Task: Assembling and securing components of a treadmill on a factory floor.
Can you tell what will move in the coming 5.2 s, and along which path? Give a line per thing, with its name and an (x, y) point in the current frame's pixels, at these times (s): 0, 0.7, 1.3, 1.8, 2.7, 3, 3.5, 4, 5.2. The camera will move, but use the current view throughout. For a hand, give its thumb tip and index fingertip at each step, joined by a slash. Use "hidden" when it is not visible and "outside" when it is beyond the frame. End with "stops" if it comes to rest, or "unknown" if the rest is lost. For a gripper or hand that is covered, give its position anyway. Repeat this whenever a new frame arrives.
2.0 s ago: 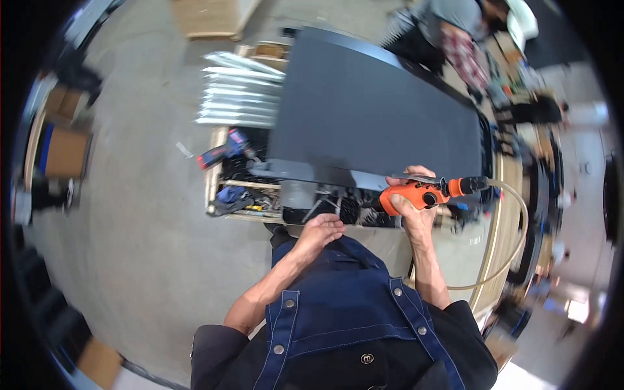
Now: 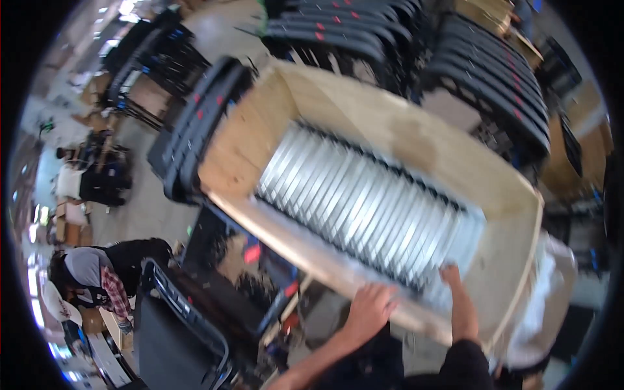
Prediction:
steel roller with black pulley: (449, 248) (431, 236) (212, 383) (217, 382) (230, 353) (236, 374) (192, 354) (129, 306) (126, 312)
small black drive belt loop: hidden hidden hidden (197, 258) (201, 354) (221, 375) (182, 353) (123, 265) (125, 310)
left hand: (393, 303)/(387, 294) (383, 270)/(377, 273) outside/(165, 373) (219, 389)/(227, 379) (230, 357)/(225, 341) (236, 371)/(229, 357) (193, 351)/(196, 339) (136, 309)/(132, 309) (225, 382)/(226, 381)
right hand: (427, 268)/(432, 263) (426, 252)/(429, 250) (284, 371)/(280, 360) (211, 261)/(209, 257) (212, 341)/(215, 339) (236, 372)/(237, 366) (204, 357)/(184, 340) (125, 271)/(133, 260) (122, 304)/(132, 295)

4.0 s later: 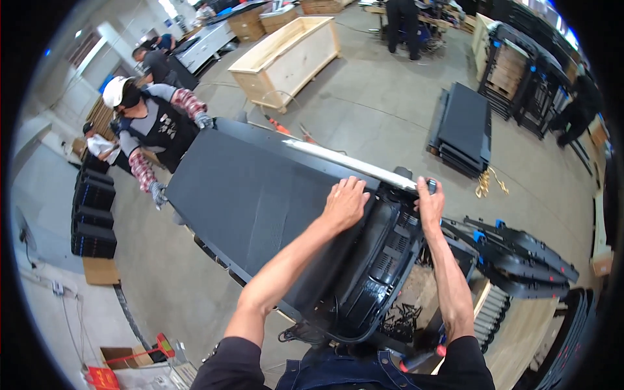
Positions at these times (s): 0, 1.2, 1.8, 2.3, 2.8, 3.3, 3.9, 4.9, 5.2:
steel roller with black pulley: (359, 166) (359, 179) (393, 191) (400, 188) stops
small black drive belt loop: (431, 186) (357, 168) (394, 187) (400, 182) (402, 188) stops
black bolt: hidden hidden hidden hidden hidden hidden (348, 332) (335, 317) hidden
left hand: (370, 198)/(366, 186) (293, 319)/(291, 315) (315, 331)/(314, 328) (328, 326)/(321, 323) (317, 323)/(311, 315) (311, 327)/(309, 315) (320, 314)/(331, 317) (318, 316)/(324, 308) (314, 316)/(316, 312)
right hand: (419, 180)/(425, 181) (365, 163)/(373, 168) (403, 185)/(411, 200) (410, 179)/(413, 188) (400, 301)/(400, 297) (396, 320)/(395, 315) (352, 339)/(356, 337) (330, 333)/(333, 327) (411, 354)/(426, 357)

